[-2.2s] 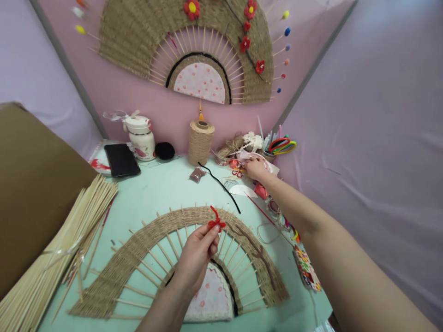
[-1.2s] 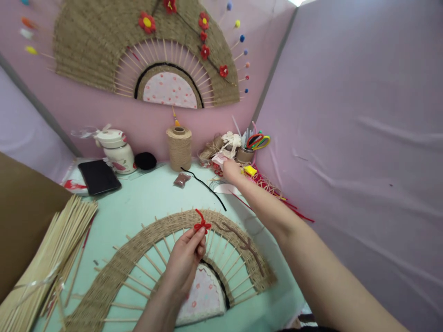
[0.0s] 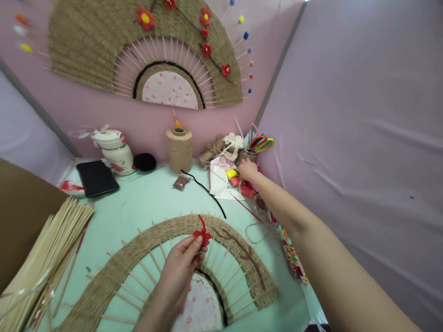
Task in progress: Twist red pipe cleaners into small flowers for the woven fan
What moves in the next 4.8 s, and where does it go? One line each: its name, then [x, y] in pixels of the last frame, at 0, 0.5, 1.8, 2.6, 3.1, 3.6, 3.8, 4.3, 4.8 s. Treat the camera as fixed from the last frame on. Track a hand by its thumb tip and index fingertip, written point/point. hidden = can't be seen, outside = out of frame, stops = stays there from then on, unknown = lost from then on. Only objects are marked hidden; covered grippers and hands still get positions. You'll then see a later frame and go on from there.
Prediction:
red pipe cleaner flower: [203, 235] [204, 236] [205, 237] [203, 237] [203, 237] [204, 237] [207, 239] [202, 237] [208, 256]
left hand: [204, 236]/[206, 237] [206, 236]/[208, 240] [205, 236]/[207, 239] [205, 236]/[208, 240] [204, 235]/[208, 239] [206, 236]/[210, 240] [207, 237]/[211, 242] [205, 236]/[209, 240] [207, 249]/[211, 249]
right hand: [236, 172]/[237, 167] [242, 170]/[241, 172] [237, 170]/[238, 170] [231, 169]/[233, 172] [204, 182]/[204, 182] [204, 184]/[202, 180] [198, 185]/[196, 182] [192, 185]/[191, 188] [213, 179]/[210, 178]

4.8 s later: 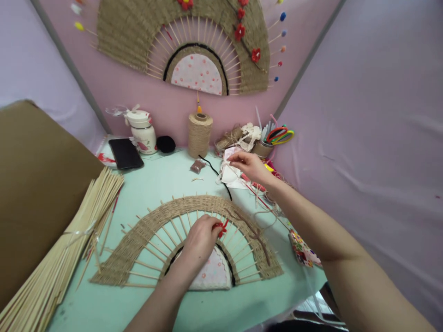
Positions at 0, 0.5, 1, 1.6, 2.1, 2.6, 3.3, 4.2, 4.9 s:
red pipe cleaner flower: [221, 229] [223, 228] [224, 226] [223, 227] [224, 217] [224, 217] [225, 216] [224, 216] [216, 229]
left hand: [222, 223]/[225, 223] [224, 220]/[225, 212] [224, 218]/[225, 222] [224, 217]/[224, 222] [226, 220]/[226, 228] [225, 222]/[226, 228] [226, 221]/[227, 229] [225, 221]/[227, 229] [217, 208]/[214, 208]
right hand: [231, 163]/[227, 162] [226, 215]/[228, 215] [232, 205]/[228, 199] [254, 161]/[251, 159] [250, 160]/[252, 157] [238, 157]/[240, 154] [243, 153]/[240, 153] unknown

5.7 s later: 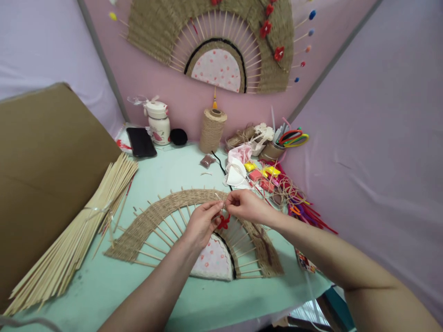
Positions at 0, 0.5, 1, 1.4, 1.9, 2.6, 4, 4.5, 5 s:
small bunch of white flower stamens: [222, 202] [217, 197] [218, 196] [218, 195] [219, 197] [227, 205] [239, 219] [239, 218] [239, 211]
left hand: [226, 201]/[223, 202] [223, 199]/[220, 200] [224, 198]/[221, 201] [224, 199]/[221, 201] [224, 201]/[220, 199] [230, 206]/[228, 205] [245, 223]/[240, 225] [244, 222]/[241, 224] [239, 213]/[236, 215]
right hand: [229, 208]/[228, 211] [262, 157]/[261, 159] [257, 163]/[258, 158] [263, 157]/[264, 156] [275, 155]/[272, 154] [233, 209]/[227, 205] [237, 213]/[235, 214] [239, 214]/[238, 214] [238, 212]/[238, 211]

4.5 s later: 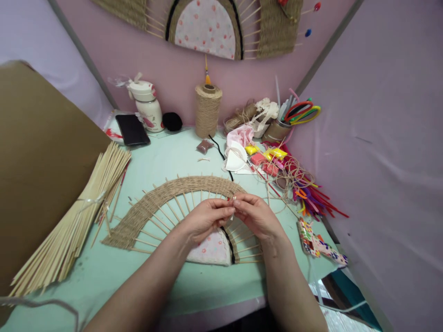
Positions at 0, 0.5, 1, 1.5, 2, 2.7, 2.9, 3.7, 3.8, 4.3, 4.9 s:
red pipe cleaner flower: hidden hidden hidden hidden hidden hidden hidden [223, 210] [221, 211] [221, 208] [226, 201]
small bunch of white flower stamens: [233, 206] [234, 198] [230, 197] [229, 196] [231, 198] [231, 193] [231, 193] [226, 198] [226, 198] [232, 195] [232, 196]
left hand: [238, 210]/[236, 211] [234, 200]/[232, 202] [225, 197]/[226, 197] [224, 198]/[225, 196] [229, 196]/[229, 200] [231, 196]/[230, 199] [231, 197]/[232, 198] [225, 198]/[227, 199] [225, 196]/[225, 197] [219, 197]/[221, 190] [221, 201]/[223, 201]
right hand: [233, 201]/[233, 201] [233, 199]/[233, 198] [232, 201]/[231, 193] [230, 201]/[230, 198] [234, 196]/[233, 198] [237, 193]/[232, 190] [230, 198]/[228, 195] [230, 201]/[226, 201] [230, 201]/[227, 197] [236, 197]/[233, 200] [236, 197]/[233, 200]

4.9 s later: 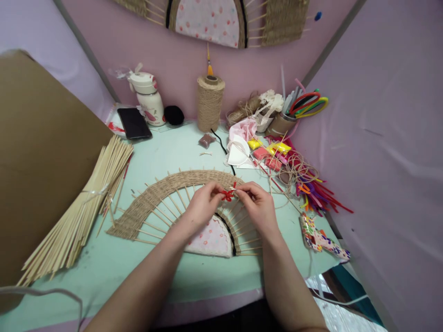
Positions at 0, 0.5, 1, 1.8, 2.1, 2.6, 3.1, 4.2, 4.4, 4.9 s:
left hand: [223, 194]/[225, 195] [230, 196]/[230, 190] [229, 195]/[229, 191] [233, 203]/[232, 194] [233, 198]/[232, 196] [232, 194]/[231, 191] [233, 197]/[232, 194] stops
right hand: [238, 190]/[235, 193] [239, 193]/[238, 195] [238, 194]/[235, 197] [237, 197]/[229, 196] [236, 199]/[228, 197] [237, 195]/[232, 194] [235, 195]/[235, 198] [238, 195]/[238, 199] [238, 197]/[238, 200] [240, 198]/[239, 196]

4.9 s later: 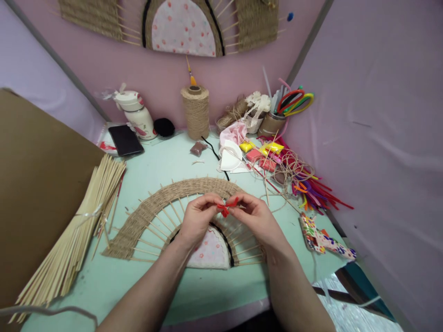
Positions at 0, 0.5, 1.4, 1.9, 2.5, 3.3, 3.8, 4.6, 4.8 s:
red pipe cleaner flower: [224, 209] [227, 212] [220, 208] [221, 211] [224, 215] [216, 204] [218, 206] [223, 215] [229, 209]
left hand: [225, 206]/[223, 206] [228, 208]/[224, 210] [222, 206]/[219, 203] [225, 206]/[222, 207] [227, 212]/[227, 212] [220, 202]/[213, 198] [223, 209]/[217, 201] [222, 212]/[228, 215] [223, 213]/[235, 217]

